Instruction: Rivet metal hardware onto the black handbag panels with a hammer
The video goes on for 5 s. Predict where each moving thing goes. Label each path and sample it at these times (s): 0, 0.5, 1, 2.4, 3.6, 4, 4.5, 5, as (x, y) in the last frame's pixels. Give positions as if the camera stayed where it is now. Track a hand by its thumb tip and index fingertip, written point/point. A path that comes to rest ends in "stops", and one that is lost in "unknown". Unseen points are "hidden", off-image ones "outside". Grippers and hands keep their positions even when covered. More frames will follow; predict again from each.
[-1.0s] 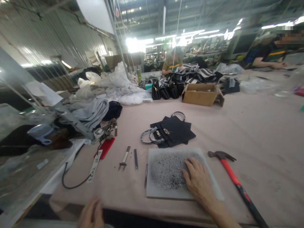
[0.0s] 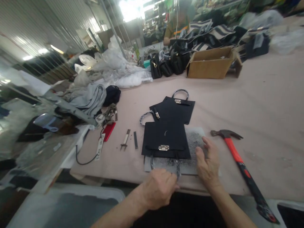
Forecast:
black handbag panel with handle: (165, 141) (169, 149) (169, 151) (169, 146) stops
two-pronged metal punch: (125, 140) (125, 140) (125, 140) (142, 147) (137, 153) stops
left hand: (178, 185)/(174, 186) (195, 211)/(187, 205) (183, 197)/(178, 195) (149, 151)/(150, 149) (145, 155)/(146, 154) (145, 155)/(146, 154) stops
right hand: (199, 147)/(202, 137) (168, 164)/(165, 151) (166, 162)/(161, 153) (165, 166)/(161, 154) (156, 153)/(161, 148) stops

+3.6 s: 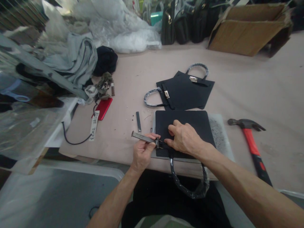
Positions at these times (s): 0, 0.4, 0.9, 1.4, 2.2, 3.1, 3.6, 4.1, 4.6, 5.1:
two-pronged metal punch: (145, 139) (146, 140) (146, 140) (149, 140) (148, 140) (148, 138) (148, 138) (148, 138) (148, 137) (150, 145)
left hand: (155, 142)/(156, 140) (156, 143)/(157, 141) (156, 144)/(158, 142) (158, 144)/(159, 142) (157, 145)/(158, 142) (158, 142)/(158, 140) (158, 143)/(158, 140) (157, 143)/(158, 140) (157, 142)/(158, 140) (159, 148)/(160, 146)
right hand: (166, 139)/(172, 134) (164, 139)/(171, 134) (166, 139)/(171, 133) (166, 139)/(171, 134) (167, 138)/(170, 134) (180, 153)/(170, 152) (178, 159)/(165, 154) (177, 159)/(163, 153) (179, 158)/(168, 154) (214, 171)/(215, 168)

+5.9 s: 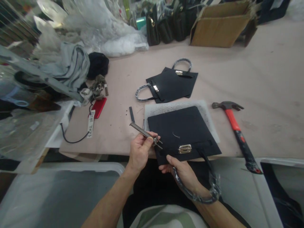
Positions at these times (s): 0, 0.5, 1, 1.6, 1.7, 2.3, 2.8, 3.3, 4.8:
two-pronged metal punch: (145, 134) (149, 135) (146, 138) (147, 137) (147, 137) (149, 136) (148, 131) (147, 134) (148, 111)
left hand: (153, 136)/(155, 135) (157, 137)/(159, 136) (155, 141)/(157, 139) (156, 141)/(158, 141) (158, 143)/(160, 141) (158, 143)/(160, 142) (156, 139)/(158, 137) (155, 140)/(157, 138) (153, 119)/(156, 118)
right hand: (166, 154)/(162, 161) (171, 155)/(167, 170) (170, 157)/(169, 170) (172, 157)/(171, 167) (172, 157)/(171, 167) (170, 155)/(169, 165) (166, 158)/(165, 161) (167, 157)/(171, 169) unknown

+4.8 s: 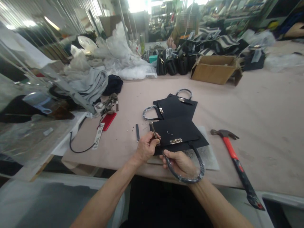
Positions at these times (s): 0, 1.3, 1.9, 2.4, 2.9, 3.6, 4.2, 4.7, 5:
red and black claw hammer: (235, 161) hidden (242, 114) (193, 146) (229, 155) (230, 158) stops
black handbag panel with handle: hidden (175, 139) (175, 139) (175, 139) (175, 139) (174, 135) (174, 143) (170, 145) (169, 144)
two-pronged metal punch: (154, 132) (160, 142) (161, 140) (162, 143) (160, 143) (159, 137) (179, 133) (173, 132) (172, 134)
left hand: (158, 140)/(160, 139) (160, 148)/(163, 146) (161, 148)/(164, 146) (161, 148)/(164, 146) (161, 149)/(164, 146) (170, 142)/(170, 141) (188, 140)/(189, 139) (182, 135)/(181, 137) (180, 140)/(182, 140)

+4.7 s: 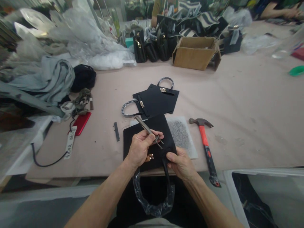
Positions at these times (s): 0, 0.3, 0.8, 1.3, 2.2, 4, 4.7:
red and black claw hammer: (206, 146) (206, 146) (206, 146) (206, 146) (206, 146) (197, 159) (213, 145)
black handbag panel with handle: (148, 143) (146, 142) (145, 143) (144, 147) (141, 144) stops
two-pronged metal punch: (148, 130) (148, 131) (149, 131) (149, 137) (159, 146) (162, 149) (162, 146)
left hand: (157, 133)/(158, 134) (156, 138)/(159, 137) (157, 137)/(160, 136) (157, 143)/(160, 140) (160, 150)/(164, 147) (162, 151)/(165, 151) (164, 152)/(166, 150)
right hand: (166, 154)/(164, 155) (164, 152)/(162, 153) (163, 158)/(160, 154) (162, 160)/(161, 162) (166, 161)/(165, 166) (217, 176)/(225, 183) (173, 150)/(172, 138)

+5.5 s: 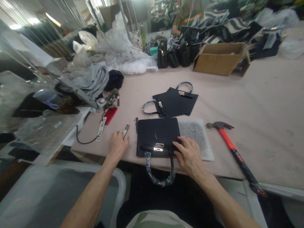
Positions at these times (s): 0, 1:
two-pronged metal punch: (125, 132) (121, 137)
left hand: (126, 136)/(124, 135) (138, 152)/(144, 149)
right hand: (177, 149)/(174, 143) (179, 154)/(170, 153)

